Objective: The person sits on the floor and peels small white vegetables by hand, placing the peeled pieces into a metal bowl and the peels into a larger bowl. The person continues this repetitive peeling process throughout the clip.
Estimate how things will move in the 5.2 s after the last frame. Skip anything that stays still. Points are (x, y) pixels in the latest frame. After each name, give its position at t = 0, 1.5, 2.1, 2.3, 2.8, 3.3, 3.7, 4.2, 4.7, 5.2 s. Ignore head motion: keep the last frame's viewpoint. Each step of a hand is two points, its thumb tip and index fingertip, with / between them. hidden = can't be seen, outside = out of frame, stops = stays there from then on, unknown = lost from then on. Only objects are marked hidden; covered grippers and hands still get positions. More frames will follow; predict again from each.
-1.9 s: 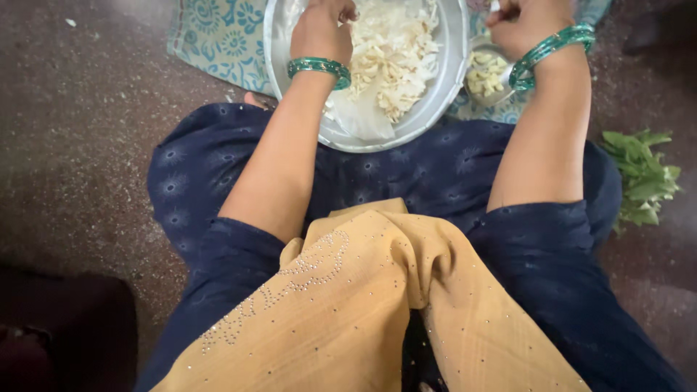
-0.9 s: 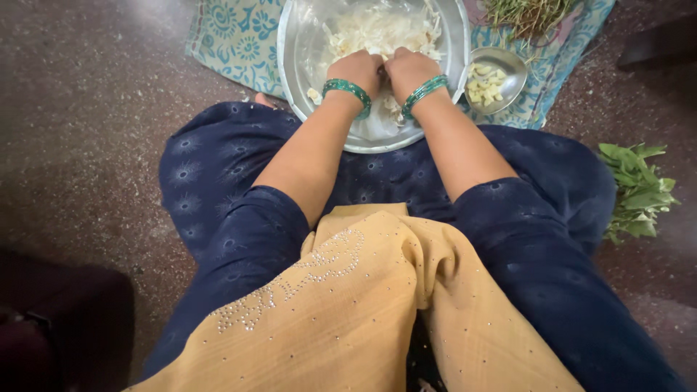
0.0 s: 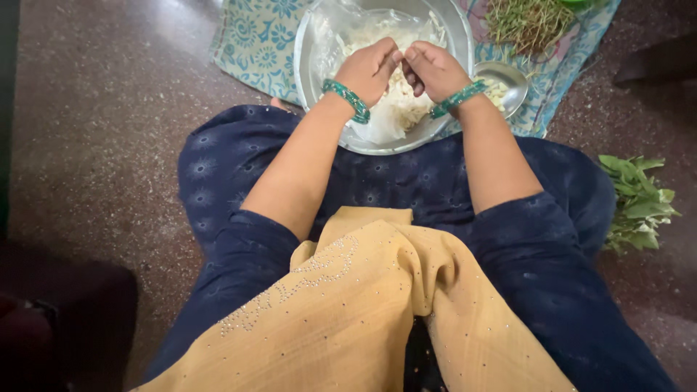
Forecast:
small white garlic clove: (402, 56) (405, 65) (412, 68) hidden hidden hidden hidden hidden (407, 59) (411, 57)
left hand: (399, 56)/(392, 63) (399, 65)/(404, 69) (409, 74)/(411, 68) (410, 76)/(412, 66) (402, 76)/(406, 67) (402, 78)/(405, 67) (398, 77)/(401, 68) (402, 81)/(402, 77) (399, 57)/(404, 53) (403, 64)/(401, 55)
right hand: (409, 52)/(404, 68) (415, 62)/(409, 59) (423, 66)/(417, 65) (505, 54)/(503, 49) (583, 151)/(588, 150) (577, 137)/(577, 137) (590, 114)/(587, 117) (555, 45)/(556, 42) (414, 63)/(411, 57) (412, 64)/(410, 53)

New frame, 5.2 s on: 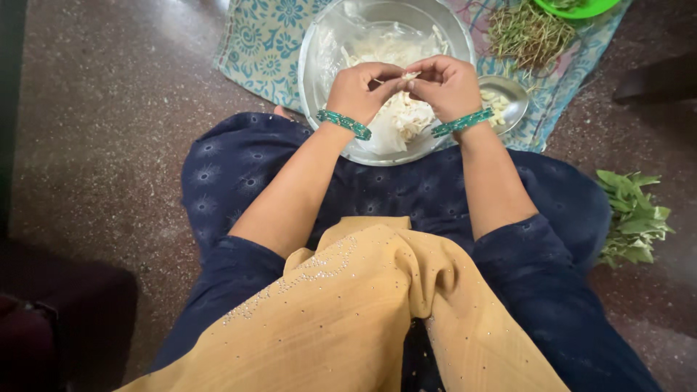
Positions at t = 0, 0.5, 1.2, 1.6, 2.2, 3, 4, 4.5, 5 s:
left hand: (401, 83)/(400, 74) (397, 73)/(400, 76) (396, 69)/(394, 64) (393, 71)/(395, 61) (393, 83)/(392, 81) (386, 65)/(391, 62) (392, 82)/(389, 81) (389, 68)/(395, 77) (389, 68)/(388, 58)
right hand: (410, 82)/(409, 72) (416, 73)/(407, 65) (403, 79)/(411, 42) (405, 69)/(408, 62) (407, 78)/(405, 74) (499, 69)/(487, 64) (404, 84)/(402, 74) (414, 73)/(408, 62) (414, 76)/(417, 69)

